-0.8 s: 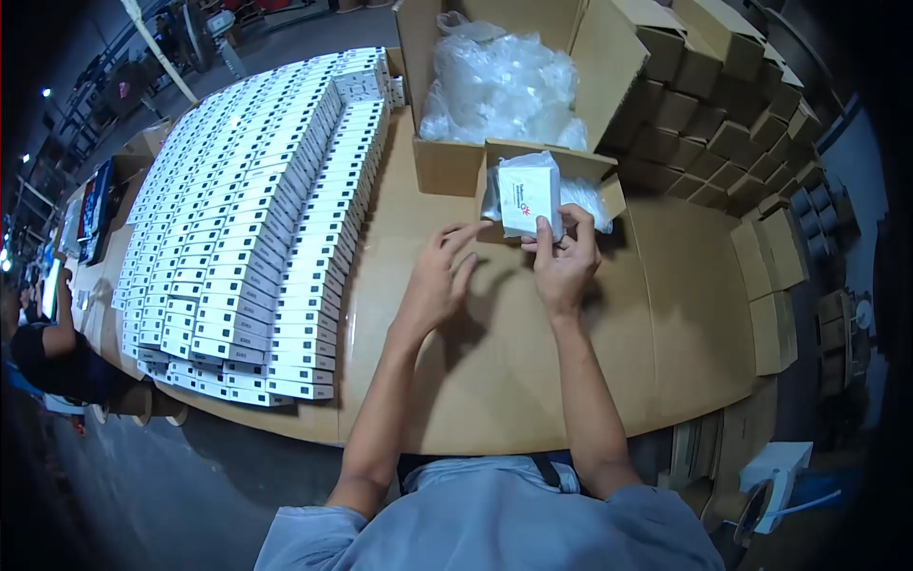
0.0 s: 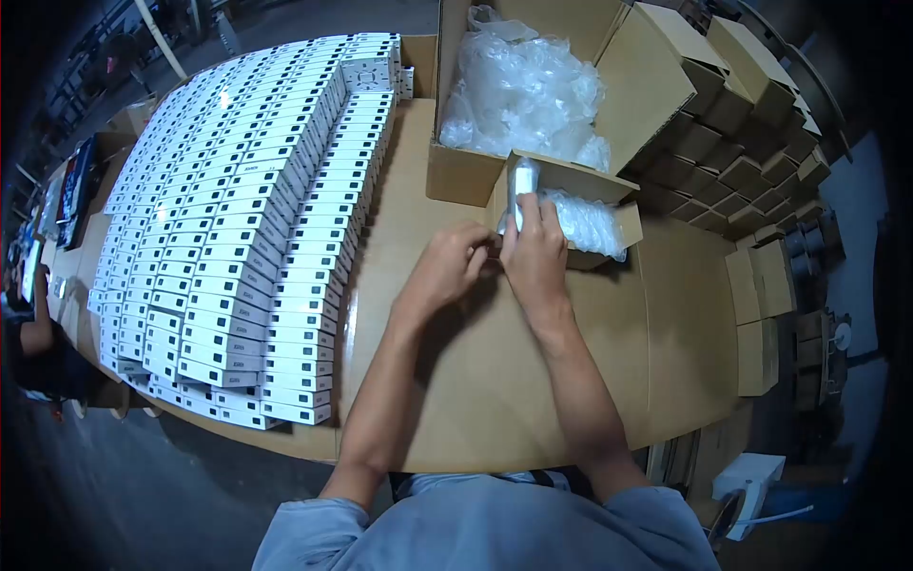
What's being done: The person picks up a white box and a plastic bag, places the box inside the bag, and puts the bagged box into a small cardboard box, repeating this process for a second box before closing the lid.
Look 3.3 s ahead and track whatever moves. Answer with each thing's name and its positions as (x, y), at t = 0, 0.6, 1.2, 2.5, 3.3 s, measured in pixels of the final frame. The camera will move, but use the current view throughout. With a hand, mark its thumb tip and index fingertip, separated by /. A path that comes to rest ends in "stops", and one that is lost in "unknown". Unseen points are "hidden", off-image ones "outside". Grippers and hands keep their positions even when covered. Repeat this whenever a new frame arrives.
small brown cardboard box: (566, 221) (566, 221) (566, 225) (519, 320) (518, 323)
left hand: (482, 248)/(493, 238) (464, 196)/(468, 187) (516, 218)/(482, 206) (514, 368)/(441, 279) (511, 346)/(453, 264)
right hand: (512, 221)/(521, 200) (489, 255)/(520, 203) (625, 226)/(629, 228) (538, 363)/(583, 300) (526, 361)/(574, 297)

